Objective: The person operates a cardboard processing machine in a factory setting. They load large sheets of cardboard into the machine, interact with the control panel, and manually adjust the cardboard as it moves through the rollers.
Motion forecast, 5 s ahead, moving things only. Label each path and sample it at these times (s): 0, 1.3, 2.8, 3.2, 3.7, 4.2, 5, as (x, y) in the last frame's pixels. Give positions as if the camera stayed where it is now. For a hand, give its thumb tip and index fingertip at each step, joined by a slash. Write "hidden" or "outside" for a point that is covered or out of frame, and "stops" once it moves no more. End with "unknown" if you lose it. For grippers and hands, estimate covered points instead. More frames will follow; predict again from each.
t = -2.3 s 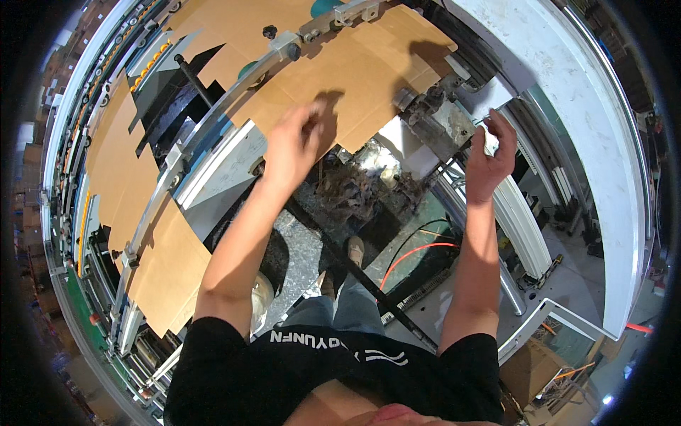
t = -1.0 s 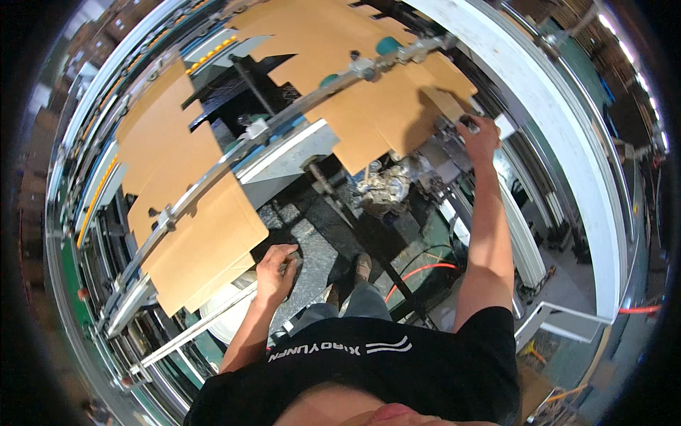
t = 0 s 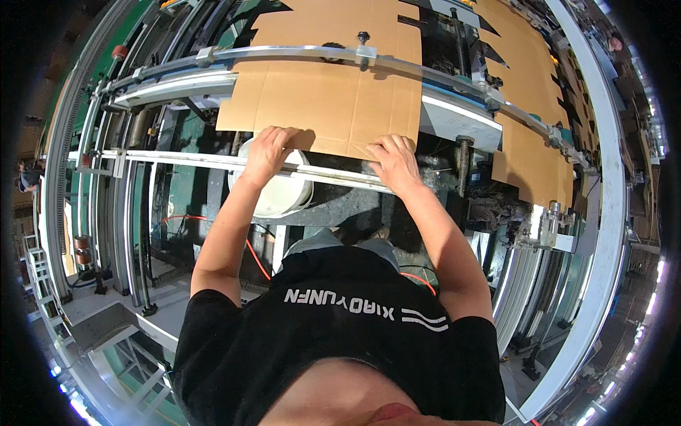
left hand: (288, 153)/(294, 134) (431, 173)/(461, 154) (444, 192)/(464, 181) (514, 227)/(532, 203) (487, 199)/(511, 182) (473, 163)/(485, 141) (436, 171)/(460, 135)
right hand: (372, 167)/(369, 146) (486, 200)/(496, 185) (517, 250)/(518, 250) (507, 248)/(510, 247) (550, 246)/(560, 248) (517, 251)/(522, 250) (514, 239)/(515, 237)

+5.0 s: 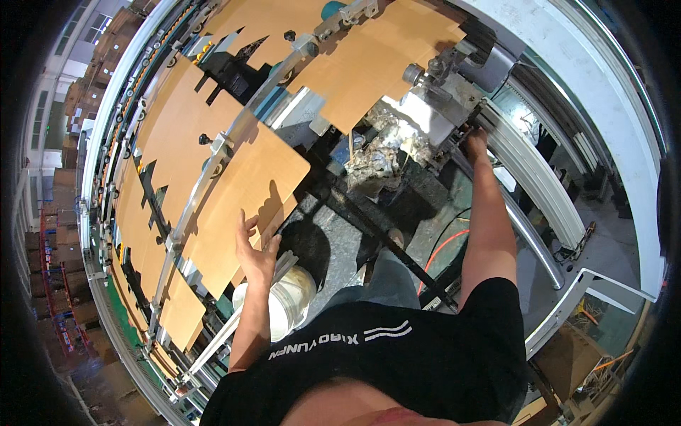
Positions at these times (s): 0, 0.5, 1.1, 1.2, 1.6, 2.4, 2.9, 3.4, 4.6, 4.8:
left hand: (276, 238)/(241, 210) (306, 236)/(276, 207) (319, 221)/(296, 188) (345, 187)/(334, 150) (394, 107)/(393, 90) (416, 280)/(427, 251) (394, 278)/(400, 273) (379, 140)/(385, 127) (427, 265)/(445, 254) (418, 274)/(434, 255)
right hand: (465, 126)/(465, 121) (435, 70)/(439, 48) (422, 68)/(438, 48) (425, 76)/(450, 50) (484, 254)/(499, 241) (452, 366)/(465, 364) (463, 361)/(474, 357) (494, 345)/(505, 338) (480, 384)/(491, 385) (489, 379)/(499, 382)

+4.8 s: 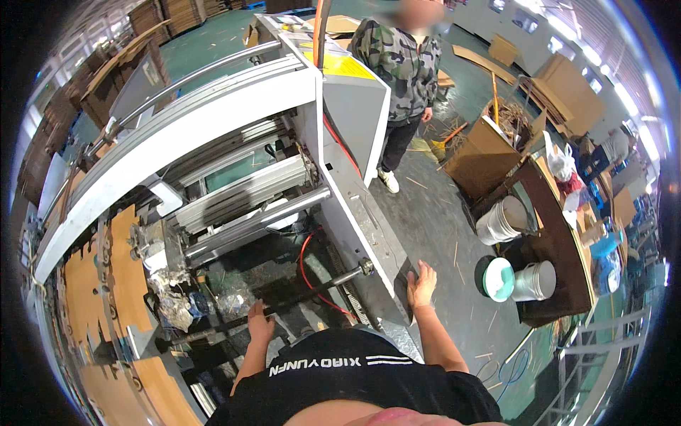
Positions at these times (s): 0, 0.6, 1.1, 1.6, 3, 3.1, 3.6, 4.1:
left hand: (272, 318)/(260, 300) (278, 330)/(261, 313) (273, 330)/(259, 313) (275, 325)/(263, 309) (158, 318)/(149, 313) (152, 317)/(144, 311) (164, 323)/(147, 316) (157, 304)/(146, 299)
right hand: (411, 275)/(419, 263) (406, 276)/(412, 264) (402, 276)/(404, 270) (406, 268)/(408, 265) (349, 246)/(353, 240) (356, 194)/(356, 175) (363, 228)/(362, 206) (352, 257)/(350, 242)

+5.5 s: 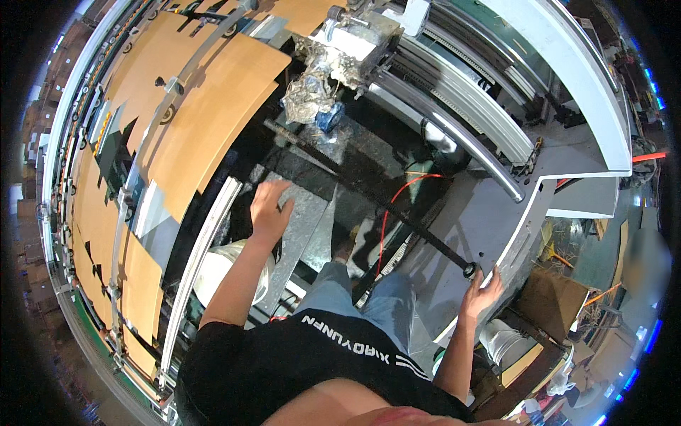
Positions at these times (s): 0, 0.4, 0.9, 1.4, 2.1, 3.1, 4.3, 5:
thin copper wire: hidden hidden hidden hidden (553, 292) (624, 192) (618, 199) (608, 147)
left hand: (289, 192)/(285, 178) (285, 49)/(285, 41) (260, 75)/(261, 77) (277, 136)/(273, 115) (512, 334)/(517, 325) (615, 195)/(612, 187) (604, 207)/(595, 202) (632, 176)/(630, 170)
right hand: (482, 271)/(496, 265) (483, 283)/(500, 283) (481, 286)/(494, 284) (473, 287)/(484, 280) (535, 332)/(541, 331) (618, 100)/(618, 96) (613, 72)/(613, 69) (585, 226)/(586, 223)

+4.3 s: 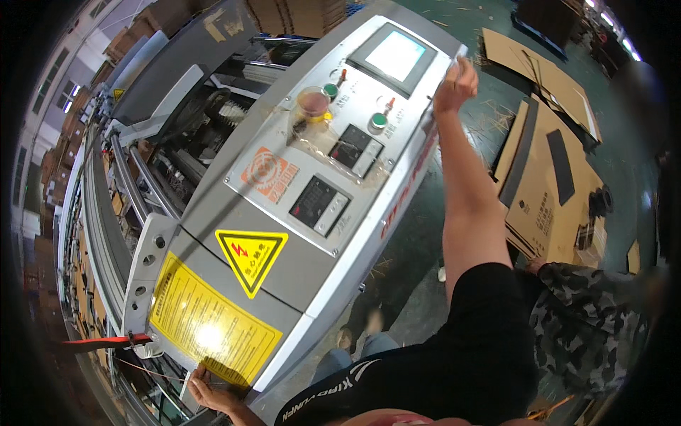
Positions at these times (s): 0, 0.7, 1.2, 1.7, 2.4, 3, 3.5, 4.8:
thin copper wire: (151, 371) (348, 294) (466, 215) (455, 178) (454, 165) (406, 284) (318, 419) hidden
left hand: (192, 380)/(197, 372) (275, 384)/(281, 371) (452, 257)/(450, 260) (448, 182)/(442, 185) (452, 210)/(448, 210) (469, 305)/(467, 302) (390, 375)/(390, 375) outside
right hand: (447, 71)/(454, 62) (464, 356)/(469, 350) (554, 260)/(557, 259) (597, 241)/(594, 243) (503, 242)/(500, 240) (499, 303)/(492, 294) (393, 401)/(383, 399) outside

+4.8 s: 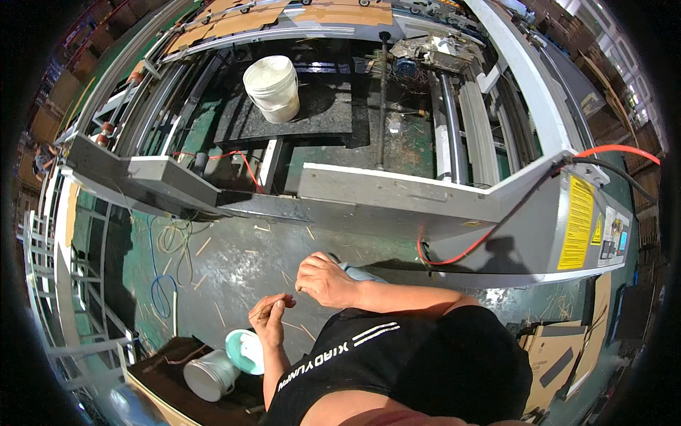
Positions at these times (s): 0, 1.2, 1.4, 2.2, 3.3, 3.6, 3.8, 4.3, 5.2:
thin copper wire: hidden (213, 100) (233, 96) hidden (316, 104) (355, 72) (398, 133) (428, 269) (537, 333)
left hand: (281, 300)/(284, 295) (270, 97)/(274, 102) (280, 99)/(283, 102) (271, 103)/(274, 106) (312, 98)/(312, 102) (338, 127)/(331, 131) (358, 167)/(350, 165) (375, 256)/(373, 246) (530, 332)/(528, 326)
right hand: (304, 290)/(303, 289) (339, 61)/(346, 63) (351, 31)/(350, 23) (352, 19)/(355, 21) (334, 140)/(333, 148) (331, 221)/(328, 229) (302, 316)/(297, 317) (315, 336)/(313, 337) (471, 368)/(467, 368)

